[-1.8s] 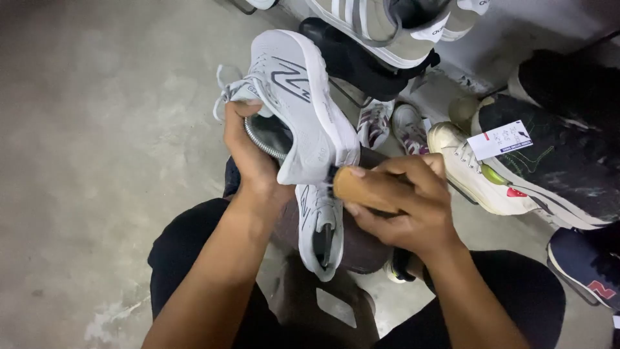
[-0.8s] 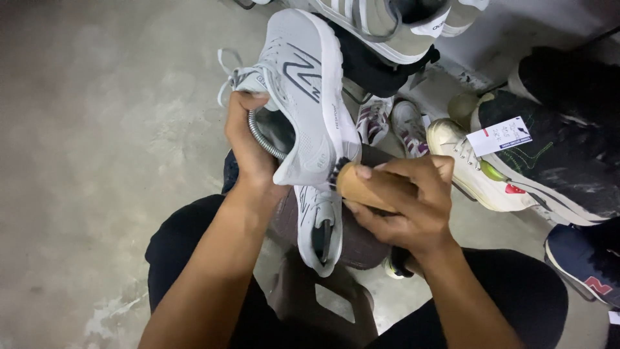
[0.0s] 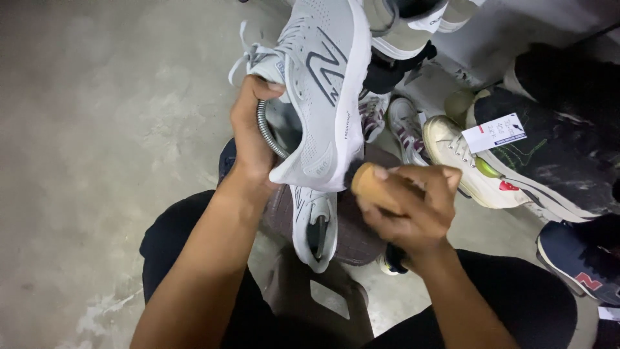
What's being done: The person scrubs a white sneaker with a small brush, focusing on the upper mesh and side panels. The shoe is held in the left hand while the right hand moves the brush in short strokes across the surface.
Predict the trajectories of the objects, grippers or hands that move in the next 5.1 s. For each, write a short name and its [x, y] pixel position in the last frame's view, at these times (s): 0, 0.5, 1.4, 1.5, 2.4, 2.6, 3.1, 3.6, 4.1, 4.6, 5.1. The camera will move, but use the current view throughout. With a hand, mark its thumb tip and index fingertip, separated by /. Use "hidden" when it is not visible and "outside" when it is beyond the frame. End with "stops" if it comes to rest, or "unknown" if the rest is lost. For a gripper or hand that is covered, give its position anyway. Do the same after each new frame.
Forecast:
white New Balance sneaker: [316, 92] [325, 94] [334, 103] [335, 102] [313, 91] [317, 90] [312, 86] [310, 90] [313, 99] [318, 96] [330, 103]
small wooden shoe brush: [380, 189] [383, 183] [369, 199] [368, 192] [350, 170] [358, 157] [348, 171] [363, 162] [368, 145] [356, 160] [375, 171]
left hand: [273, 87]/[285, 86] [286, 80]/[294, 88] [296, 95]/[310, 98] [290, 98]/[300, 99] [295, 91]/[290, 101] [296, 91]/[290, 99] [290, 91]/[286, 94] [290, 87]/[286, 84] [285, 86]/[286, 100] [280, 88]/[292, 93] [289, 95]/[299, 94]
right hand: [365, 200]/[378, 173] [366, 192]/[380, 167] [353, 213]/[355, 176] [355, 206]/[359, 167] [338, 172]/[348, 142] [350, 157]/[358, 129] [334, 174]/[343, 144] [348, 170]/[358, 138] [363, 147]/[373, 118] [350, 168]/[360, 140] [365, 175]/[377, 151]

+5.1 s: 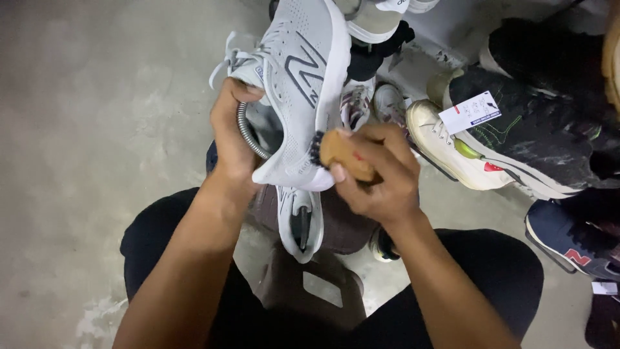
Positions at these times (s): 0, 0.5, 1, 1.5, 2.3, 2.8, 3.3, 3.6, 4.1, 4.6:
white New Balance sneaker: [295, 89] [294, 95] [312, 104] [293, 216] [274, 245] [261, 204] [248, 199] [251, 196] [252, 208] [257, 211]
small wooden shoe brush: [346, 155] [361, 139] [364, 140] [316, 297] [307, 320] [309, 266] [277, 271] [288, 270] [289, 265] [310, 251]
left hand: [253, 83]/[263, 82] [249, 92]/[250, 95] [276, 93]/[286, 96] [265, 232]/[276, 227] [252, 281]/[262, 261] [247, 243]/[238, 207] [233, 239]/[243, 219] [243, 226]/[257, 205] [240, 228]/[250, 226] [250, 230]/[259, 225]
right hand: [336, 160]/[346, 135] [355, 139]/[361, 116] [355, 138]/[367, 116] [308, 298]/[318, 286] [294, 321]/[313, 309] [302, 269]/[315, 249] [264, 273]/[270, 255] [271, 266]/[279, 250] [279, 270]/[281, 254] [300, 258]/[301, 243]

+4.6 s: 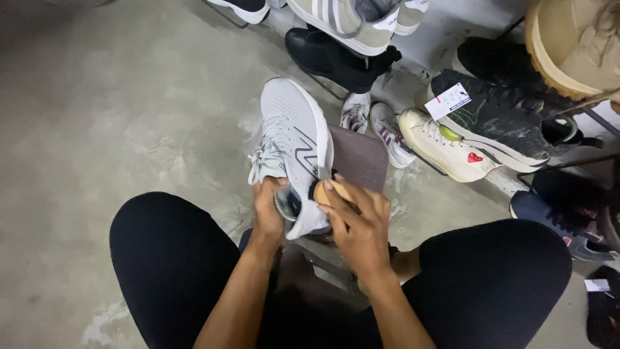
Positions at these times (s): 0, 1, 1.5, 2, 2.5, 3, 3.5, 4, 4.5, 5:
white New Balance sneaker: [294, 155] [300, 156] [300, 158] [305, 158] [302, 157] [303, 160] [301, 166] stops
small wooden shoe brush: [331, 196] [328, 201] [335, 196] [336, 193] [329, 203] [341, 191] [332, 208] [321, 212] [328, 206] [338, 200]
left hand: [289, 168]/[294, 169] [292, 172]/[298, 165] [291, 173]/[297, 170] [297, 174]/[301, 171] [291, 174]/[295, 180] [292, 176]/[297, 170] [299, 184]/[307, 180] [287, 179]/[294, 181] [292, 177]/[300, 176] [288, 177]/[292, 173]
right hand: [322, 207]/[325, 186] [316, 211]/[319, 190] [324, 206]/[329, 186] [324, 202]/[331, 182] [316, 212]/[317, 190] [331, 198]/[337, 178] [314, 215]/[326, 193] [307, 220]/[323, 194] [317, 213]/[331, 190] [328, 200]/[342, 181]

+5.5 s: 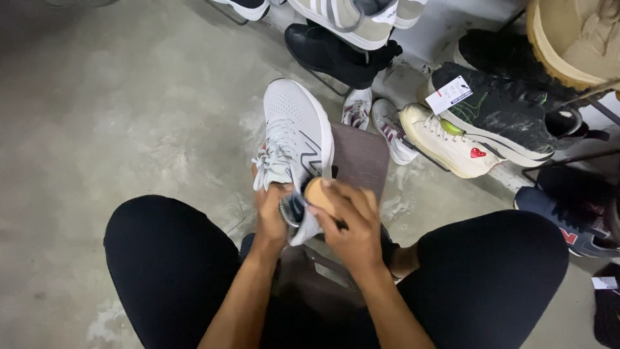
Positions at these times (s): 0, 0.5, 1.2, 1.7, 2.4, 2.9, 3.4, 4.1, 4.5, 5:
white New Balance sneaker: [295, 157] [298, 157] [297, 158] [299, 161] [297, 159] [285, 157] [275, 159] [280, 162] [275, 162] [265, 160]
small wooden shoe brush: [324, 199] [325, 196] [320, 201] [339, 193] [334, 193] [317, 209] [321, 206] [331, 200] [333, 199] [312, 212]
left hand: [292, 176]/[299, 177] [291, 185]/[300, 171] [296, 179]/[279, 146] [305, 178]/[275, 143] [303, 178]/[276, 143] [288, 172]/[276, 145] [271, 163]/[274, 143] [273, 171]/[263, 149] [266, 168]/[261, 144] [263, 170]/[251, 152]
right hand: [311, 206]/[323, 182] [316, 205]/[326, 185] [307, 209]/[315, 182] [326, 199]/[344, 173] [322, 200]/[338, 175] [307, 217]/[318, 198] [311, 214]/[324, 198] [323, 206]/[335, 184] [326, 205]/[337, 184] [302, 218]/[308, 196]

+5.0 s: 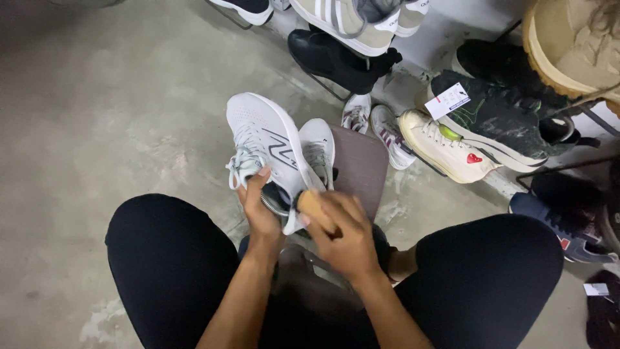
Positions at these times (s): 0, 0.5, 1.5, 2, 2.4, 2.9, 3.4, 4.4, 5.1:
white New Balance sneaker: [271, 158] [274, 158] [271, 119] [279, 118] [281, 124] [294, 130] [295, 129] [296, 133] [306, 130]
small wooden shoe brush: [316, 210] [345, 195] [331, 158] [323, 167] [326, 173] [340, 147] [340, 150] [339, 148] [329, 154]
left hand: [270, 168]/[258, 151] [257, 170]/[260, 151] [247, 148]/[269, 132] [256, 148]/[271, 137] [259, 156]/[267, 151] [274, 161]/[282, 161] [275, 162]/[281, 161] [276, 168]/[274, 169] [295, 175]/[289, 130]
right hand: [306, 216]/[312, 194] [342, 196]/[348, 172] [321, 167]/[326, 125] [316, 180]/[326, 157] [317, 183]/[328, 167] [329, 154]/[344, 145] [331, 166]/[340, 156] [329, 154]/[346, 160] [320, 163]/[340, 155]

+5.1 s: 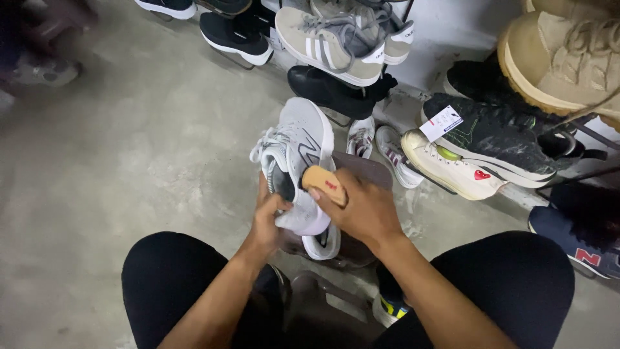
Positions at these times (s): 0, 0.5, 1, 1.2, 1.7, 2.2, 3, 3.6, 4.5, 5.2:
white New Balance sneaker: [300, 165] [311, 168] [321, 174] [324, 174] [328, 178] [322, 172] [313, 168] [304, 163] [296, 172] [305, 166]
small wooden shoe brush: [325, 185] [321, 198] [344, 171] [336, 186] [355, 169] [331, 193] [335, 186] [326, 197] [339, 181] [339, 185]
left hand: [292, 208]/[285, 165] [298, 219]/[293, 173] [301, 227]/[293, 167] [303, 229]/[304, 164] [303, 233]/[304, 168] [300, 230]/[289, 158] [307, 218]/[296, 166] [298, 216]/[284, 155] [264, 200]/[271, 198] [308, 193]/[297, 171]
right hand: [316, 196]/[336, 185] [313, 209]/[332, 187] [330, 179]/[353, 169] [322, 196]/[342, 179] [341, 177]/[363, 167] [319, 201]/[340, 185] [317, 193]/[341, 176] [312, 212]/[329, 192] [330, 183]/[341, 196] [327, 194]/[346, 199]

